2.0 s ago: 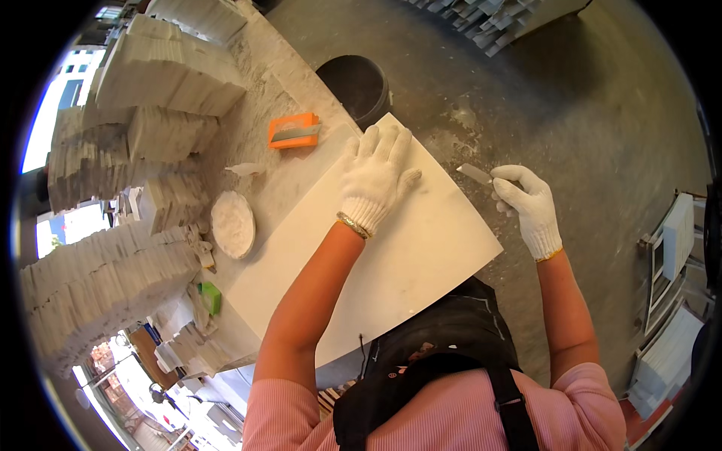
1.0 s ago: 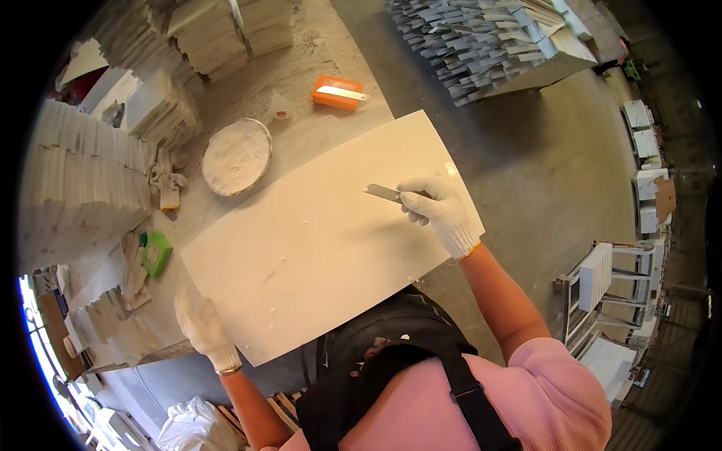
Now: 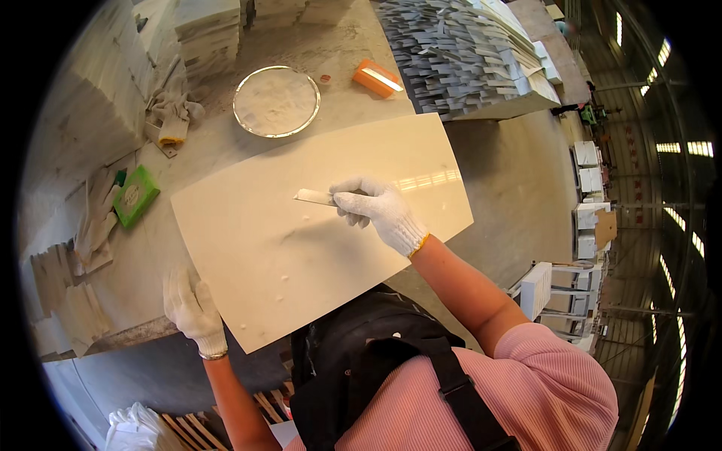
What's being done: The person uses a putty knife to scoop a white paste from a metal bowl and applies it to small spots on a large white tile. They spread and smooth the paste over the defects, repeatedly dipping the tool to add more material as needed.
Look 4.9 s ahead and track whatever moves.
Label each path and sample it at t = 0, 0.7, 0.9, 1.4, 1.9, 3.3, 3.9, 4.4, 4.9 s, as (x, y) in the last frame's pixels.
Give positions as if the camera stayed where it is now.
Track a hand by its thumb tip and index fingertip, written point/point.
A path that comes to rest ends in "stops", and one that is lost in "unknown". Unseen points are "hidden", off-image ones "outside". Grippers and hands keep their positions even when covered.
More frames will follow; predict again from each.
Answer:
flat metal putty blade with a hole: (316, 197) (304, 114) (307, 94) (399, 192) (394, 202) (309, 112) stops
thin metal scraper blade: (381, 79) (381, 79) (381, 79) (381, 79) (381, 79) (389, 83) (331, 294) (350, 288) (364, 184)
left hand: (200, 283)/(182, 269) (203, 280)/(185, 265) (202, 280)/(185, 265) (198, 278)/(186, 265) (195, 277)/(184, 262) (196, 276)/(184, 261) (294, 292)/(292, 276) (335, 277)/(329, 258) (192, 258)/(177, 244)
right hand: (340, 194)/(333, 195) (327, 114)/(323, 113) (330, 96)/(329, 86) (413, 194)/(410, 187) (401, 213)/(397, 197) (396, 98)/(393, 78) (365, 303)/(337, 281) (362, 298)/(346, 281) (365, 195)/(360, 179)

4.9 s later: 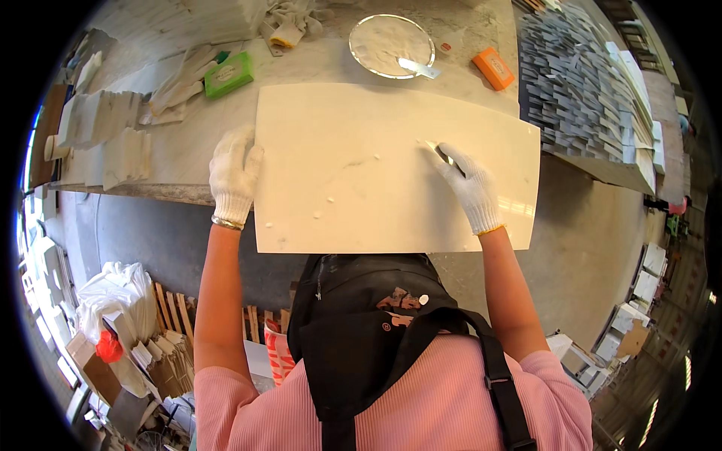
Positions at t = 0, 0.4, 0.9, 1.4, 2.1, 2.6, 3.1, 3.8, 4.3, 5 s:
thin metal scraper blade: (444, 156) (426, 149) (428, 158) (426, 150) (428, 154) (408, 165) (386, 162) (388, 178) (344, 197) (345, 202)
right hand: (441, 167)/(443, 151) (428, 163)/(428, 146) (432, 175)/(433, 157) (431, 167)/(432, 150) (433, 172)/(429, 152) (414, 183)/(416, 164) (398, 178)/(395, 161) (401, 192)/(399, 174) (364, 208)/(358, 190) (365, 208)/(356, 194)

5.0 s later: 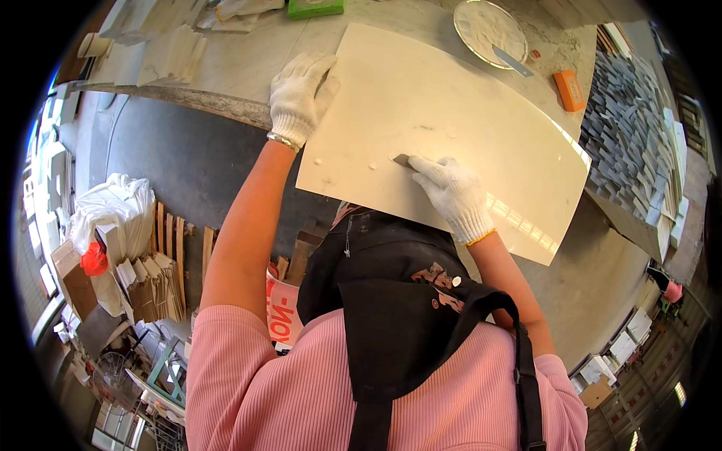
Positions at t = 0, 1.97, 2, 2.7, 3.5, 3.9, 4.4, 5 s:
thin metal scraper blade: (405, 162) (339, 159) (336, 159) (334, 163) (496, 169) (509, 248) (494, 250) (492, 247)
left hand: (336, 80)/(334, 59) (339, 79)/(335, 60) (339, 79)/(335, 60) (342, 79)/(337, 59) (337, 81)/(333, 62) (323, 77)/(323, 60) (314, 74)/(314, 54) (315, 74)/(313, 54)
right hand: (419, 176)/(414, 159) (356, 171)/(351, 153) (352, 170)/(347, 152) (357, 166)/(348, 161) (497, 184)/(499, 169) (510, 262)/(512, 251) (492, 265)/(501, 255) (489, 260)/(497, 252)

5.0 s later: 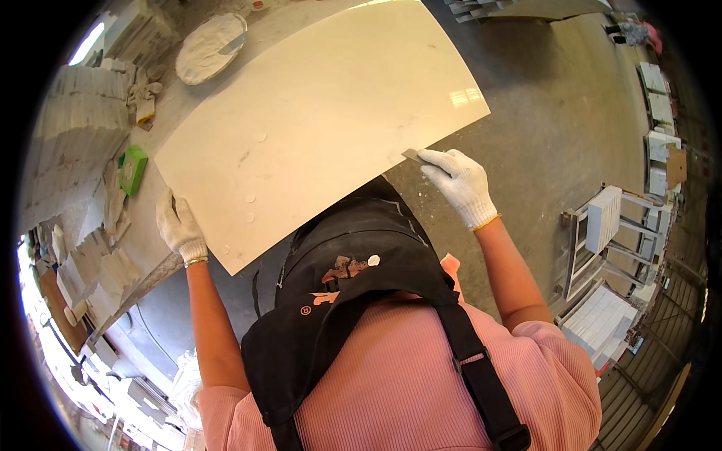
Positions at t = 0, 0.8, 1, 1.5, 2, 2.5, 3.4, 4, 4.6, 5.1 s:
thin metal scraper blade: (415, 157) (432, 146) (407, 130) (261, 107) (237, 57) (236, 60) (218, 97) (228, 210) (227, 207) (228, 217)
right hand: (425, 169)/(424, 155) (445, 159)/(442, 144) (424, 142)/(420, 127) (275, 111)/(272, 97) (247, 56)/(247, 48) (244, 58)/(243, 51) (229, 94)/(229, 88) (233, 203)/(233, 199) (241, 196)/(226, 200) (243, 210)/(231, 207)

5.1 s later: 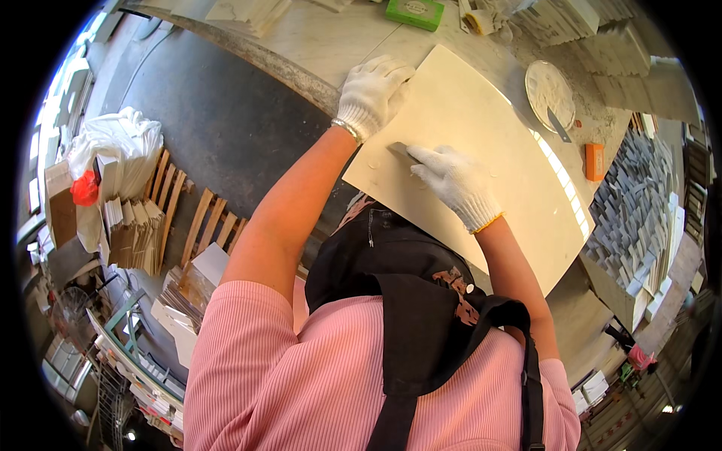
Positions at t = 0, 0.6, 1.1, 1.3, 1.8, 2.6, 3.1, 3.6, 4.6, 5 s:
thin metal scraper blade: (402, 150) (407, 157) (443, 150) (415, 154) (410, 156) (404, 152) (402, 151) (408, 155) (584, 138) (601, 173)
left hand: (406, 87)/(412, 72) (405, 87)/(411, 71) (404, 87)/(410, 72) (404, 88)/(410, 72) (405, 87)/(411, 71) (404, 86)/(410, 74) (405, 87)/(411, 71) (406, 87)/(411, 71) (392, 89)/(398, 73) (386, 91)/(394, 74)
right hand: (419, 169)/(414, 152) (428, 170)/(421, 159) (459, 168)/(454, 152) (430, 171)/(424, 155) (429, 166)/(423, 156) (423, 164)/(417, 150) (422, 165)/(416, 150) (428, 166)/(422, 156) (595, 150)/(594, 144) (606, 185)/(606, 179)

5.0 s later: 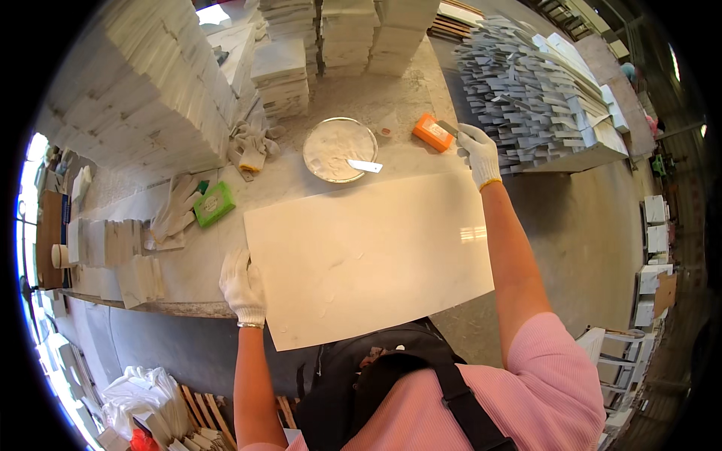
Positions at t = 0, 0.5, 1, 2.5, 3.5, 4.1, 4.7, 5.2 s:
thin metal scraper blade: (449, 129) (433, 126) hidden (453, 140) hidden hidden hidden hidden
small translucent glue bottle: (386, 127) (386, 127) (386, 127) (484, 280) (465, 309) stops
left hand: (254, 267)/(246, 253) (251, 267)/(246, 253) (253, 267)/(247, 255) (239, 258)/(234, 246) unknown
right hand: (460, 134)/(457, 127) (444, 127)/(443, 123) (414, 128)/(420, 114) (478, 287)/(479, 270) (467, 320)/(467, 306) stops

